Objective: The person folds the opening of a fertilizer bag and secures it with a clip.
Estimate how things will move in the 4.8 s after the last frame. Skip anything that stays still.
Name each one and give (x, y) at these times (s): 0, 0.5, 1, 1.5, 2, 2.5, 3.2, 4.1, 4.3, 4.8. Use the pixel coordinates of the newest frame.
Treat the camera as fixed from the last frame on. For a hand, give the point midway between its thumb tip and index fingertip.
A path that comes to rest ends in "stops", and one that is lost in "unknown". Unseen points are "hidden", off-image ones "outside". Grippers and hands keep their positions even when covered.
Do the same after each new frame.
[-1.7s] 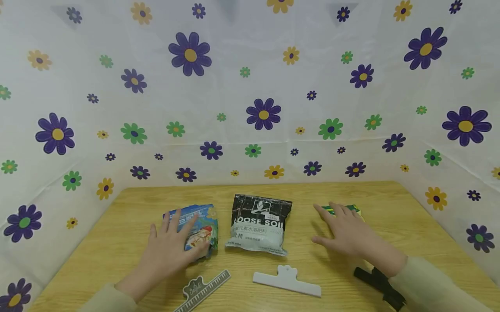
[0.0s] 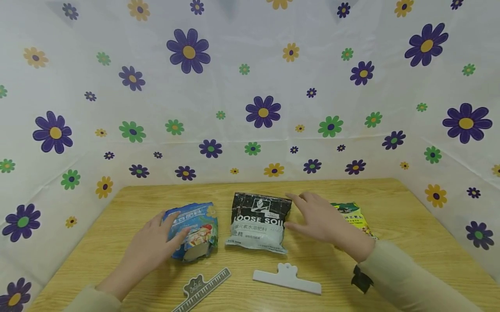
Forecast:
left hand: (182, 216) (176, 218) (172, 218) (169, 219) (165, 219) (163, 220) (167, 229) unknown
right hand: (275, 205) (263, 206) (249, 205) (236, 201) (225, 201) (215, 204) (208, 215) (206, 227) stops

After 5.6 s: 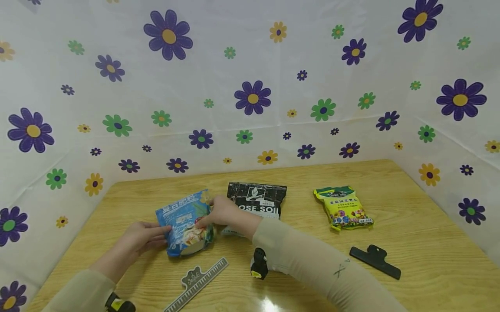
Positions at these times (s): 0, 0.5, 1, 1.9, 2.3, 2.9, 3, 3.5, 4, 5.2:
blue fertilizer bag: (186, 223) (186, 222) (183, 219) (182, 214) (182, 212) stops
left hand: (164, 222) (163, 221) (161, 217) (161, 213) (160, 211) (158, 208) stops
right hand: (197, 210) (199, 207) (200, 201) (200, 196) (199, 193) (198, 190) (198, 190) (197, 191) (195, 195) (199, 199)

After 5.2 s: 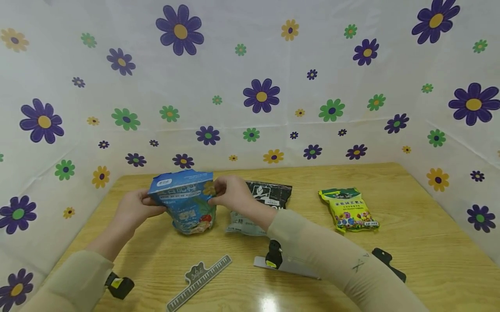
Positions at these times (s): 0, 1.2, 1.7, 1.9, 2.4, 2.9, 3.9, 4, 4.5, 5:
left hand: (163, 200) (158, 197) (155, 193) (154, 193) (152, 189) (152, 188) (155, 189) stops
right hand: (204, 195) (206, 192) (206, 191) (206, 190) (205, 180) (203, 179) (201, 183) stops

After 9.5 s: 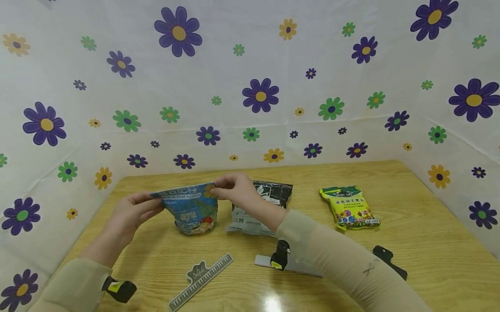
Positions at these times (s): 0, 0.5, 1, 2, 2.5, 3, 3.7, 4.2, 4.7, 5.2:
right hand: (207, 186) (207, 187) (210, 190) (213, 202) (210, 210) (205, 223) (199, 236) (198, 241) (196, 244) (195, 247)

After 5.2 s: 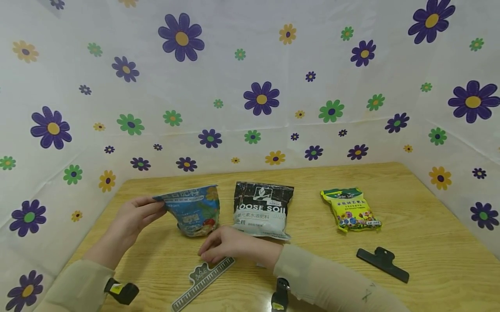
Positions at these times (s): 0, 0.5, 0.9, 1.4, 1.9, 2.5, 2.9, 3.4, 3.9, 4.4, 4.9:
right hand: (197, 248) (196, 254) (196, 257) (196, 260) (196, 261) (198, 262) (198, 261) (198, 258) (198, 255) stops

